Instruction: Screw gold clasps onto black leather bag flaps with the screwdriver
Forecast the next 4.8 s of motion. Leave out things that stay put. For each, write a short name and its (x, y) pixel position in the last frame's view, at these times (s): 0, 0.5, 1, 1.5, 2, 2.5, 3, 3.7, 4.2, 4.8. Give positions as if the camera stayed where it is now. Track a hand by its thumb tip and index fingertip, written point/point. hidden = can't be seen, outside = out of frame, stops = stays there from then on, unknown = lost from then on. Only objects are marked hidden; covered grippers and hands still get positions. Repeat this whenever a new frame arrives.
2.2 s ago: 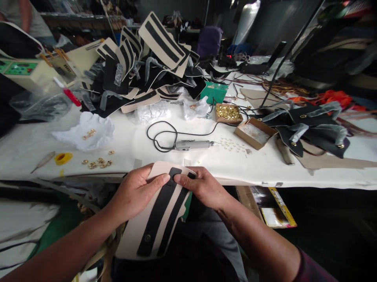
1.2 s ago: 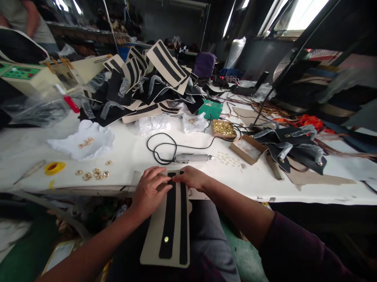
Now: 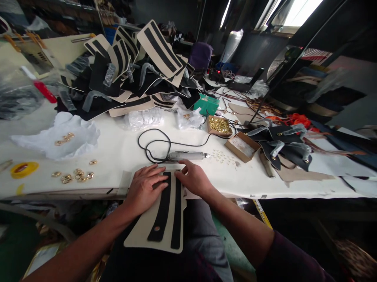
black leather flap with beige striped back: (159, 211) (159, 212) (159, 212) (162, 214) (163, 213) (165, 214) stops
right hand: (179, 171)/(179, 163) (199, 176)/(194, 175) (195, 175)/(192, 175) (195, 171)/(197, 176) (195, 170)/(197, 174) (167, 180)/(166, 183) (168, 180)/(167, 182) (168, 179)/(168, 183) (168, 178)/(168, 181) (166, 179)/(168, 179)

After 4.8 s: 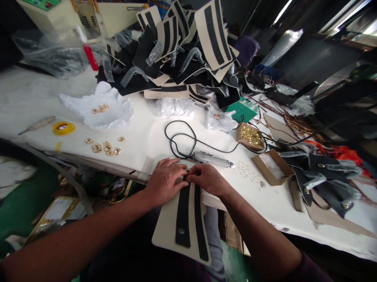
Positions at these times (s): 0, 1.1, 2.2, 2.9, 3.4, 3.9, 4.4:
silver corded electric screwdriver: (212, 160) (210, 158) (220, 152) (214, 157) (212, 158) (214, 160) (213, 156)
right hand: (188, 178)/(189, 178) (211, 163)/(211, 154) (194, 156)/(198, 162) (188, 164)/(196, 169) (187, 165)/(194, 172) stops

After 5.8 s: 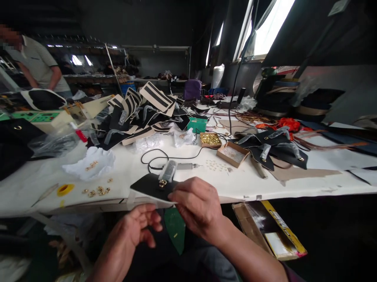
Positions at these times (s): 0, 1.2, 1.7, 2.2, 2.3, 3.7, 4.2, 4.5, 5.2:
black leather flap with beige striped back: (156, 188) (157, 185) (162, 191) (157, 196) (158, 194) (163, 202) (165, 207) stops
left hand: (129, 210)/(151, 204) (158, 198)/(162, 197) unknown
right hand: (177, 203)/(168, 200) (165, 200)/(164, 201) (175, 187)/(176, 182) (172, 208)/(171, 208) (178, 194)/(179, 184) (165, 191)/(162, 194) (167, 193)/(164, 194) (168, 190)/(168, 191) (166, 194)/(167, 191)

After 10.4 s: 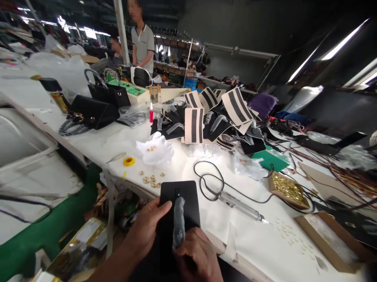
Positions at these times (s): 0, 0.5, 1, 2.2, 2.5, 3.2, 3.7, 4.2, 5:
black leather flap with beige striped back: (179, 223) (150, 241) (144, 237) (179, 233) (187, 235) (190, 229) (193, 238) (230, 243) (226, 205)
small gold clasp: hidden hidden hidden (186, 219) (192, 227) (194, 231) (201, 241) hidden hidden
left hand: (173, 199)/(178, 192) (147, 219)/(152, 213) (137, 218)/(143, 210) (176, 223)/(179, 218) (182, 228)/(185, 218) (184, 236)/(190, 228) (188, 242)/(198, 228) (212, 237)/(231, 236) (212, 223)/(228, 228)
right hand: (183, 245)/(179, 254) (175, 202)/(175, 207) (160, 185)/(157, 183) (190, 220)/(184, 217) (197, 229)/(191, 226) (199, 235)/(196, 234) (201, 246)/(203, 218) (228, 246)/(237, 244) (234, 240)/(227, 234)

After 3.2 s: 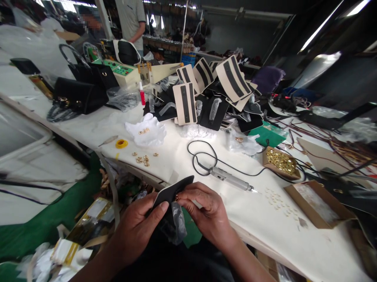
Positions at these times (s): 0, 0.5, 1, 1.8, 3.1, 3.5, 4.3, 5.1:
black leather flap with beige striped back: (173, 196) (175, 203) (206, 203) (214, 177) (200, 198) (200, 199) (189, 235) (192, 239)
small gold clasp: (176, 197) (181, 204) hidden hidden (201, 199) (203, 199) hidden hidden
left hand: (167, 202)/(175, 197) (170, 207)/(181, 195) (189, 199)/(208, 198) (199, 193)/(214, 196) (194, 214)/(201, 202) (194, 215)/(204, 202) (179, 216)/(194, 210) (206, 199)/(202, 202)
right hand: (181, 200)/(177, 199) (182, 209)/(184, 185) (205, 205)/(211, 203) (218, 205)/(213, 201) (199, 204)/(205, 206) (200, 206)/(204, 203) (201, 236)/(196, 231) (211, 202)/(215, 207)

